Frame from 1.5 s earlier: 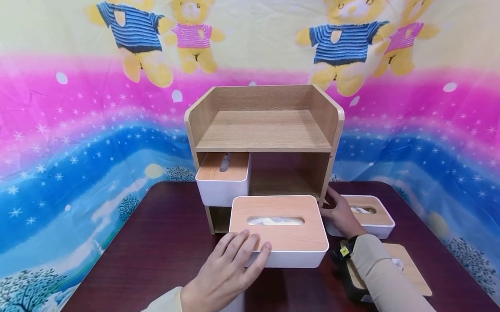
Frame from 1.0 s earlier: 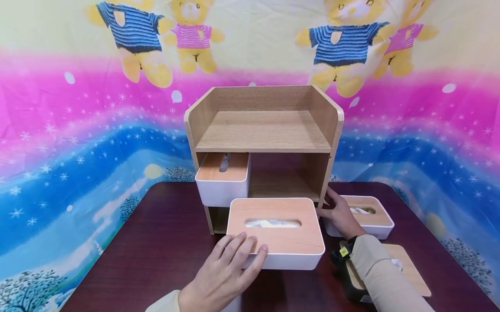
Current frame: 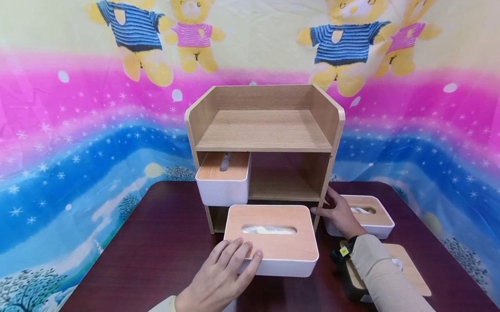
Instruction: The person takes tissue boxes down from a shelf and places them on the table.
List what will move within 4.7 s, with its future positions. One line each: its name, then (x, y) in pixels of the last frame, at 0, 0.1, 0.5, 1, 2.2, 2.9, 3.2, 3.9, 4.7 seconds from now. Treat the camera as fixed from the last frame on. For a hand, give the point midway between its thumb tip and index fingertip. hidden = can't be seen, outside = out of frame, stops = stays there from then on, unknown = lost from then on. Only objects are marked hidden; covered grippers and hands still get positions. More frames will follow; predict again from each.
white tissue box with wooden lid: (270, 238) (270, 240) (271, 244) (272, 245) (281, 254) (285, 258) (286, 258) (287, 261) (289, 263)
left hand: (253, 262) (253, 263) (254, 266) (255, 268) (265, 276) (270, 276) (272, 278) (273, 280) unknown

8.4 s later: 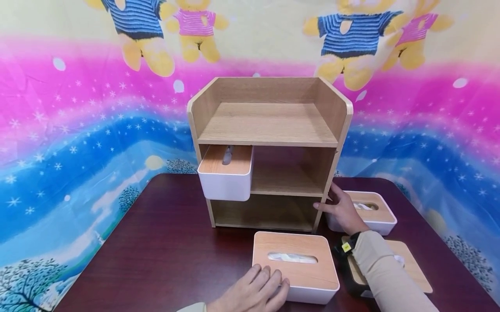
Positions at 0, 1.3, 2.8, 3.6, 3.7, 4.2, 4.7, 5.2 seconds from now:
left hand: (284, 287) (288, 293) (271, 244) (264, 215) (264, 213) (257, 201) (253, 191) (252, 185)

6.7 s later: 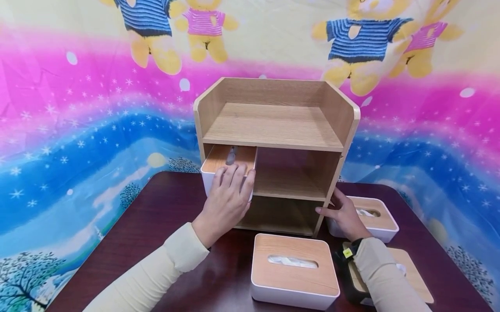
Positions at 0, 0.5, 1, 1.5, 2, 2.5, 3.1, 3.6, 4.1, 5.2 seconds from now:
white tissue box with wooden lid: (230, 167) (231, 167) (232, 167) (235, 167) (237, 167) (239, 170) (238, 172) (249, 180) (245, 178) (241, 196)
left hand: (253, 183) (254, 183) (252, 184) (250, 186) (246, 189) (237, 190) (231, 193) (230, 198) (224, 194) (213, 211)

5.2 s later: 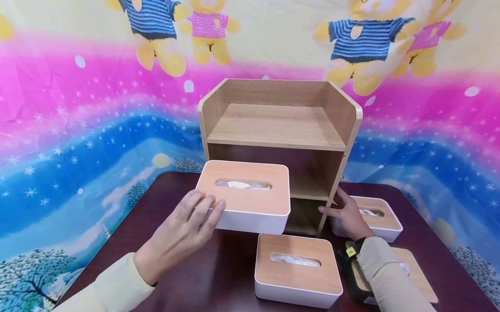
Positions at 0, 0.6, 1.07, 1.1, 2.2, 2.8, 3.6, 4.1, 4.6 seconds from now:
white tissue box with wooden lid: (243, 193) (232, 203) (225, 207) (225, 207) (210, 222) (206, 229) (204, 238) (205, 242) (205, 243)
left hand: (215, 208) (204, 218) (194, 224) (194, 225) (182, 242) (179, 246) (175, 251) (177, 255) (179, 256)

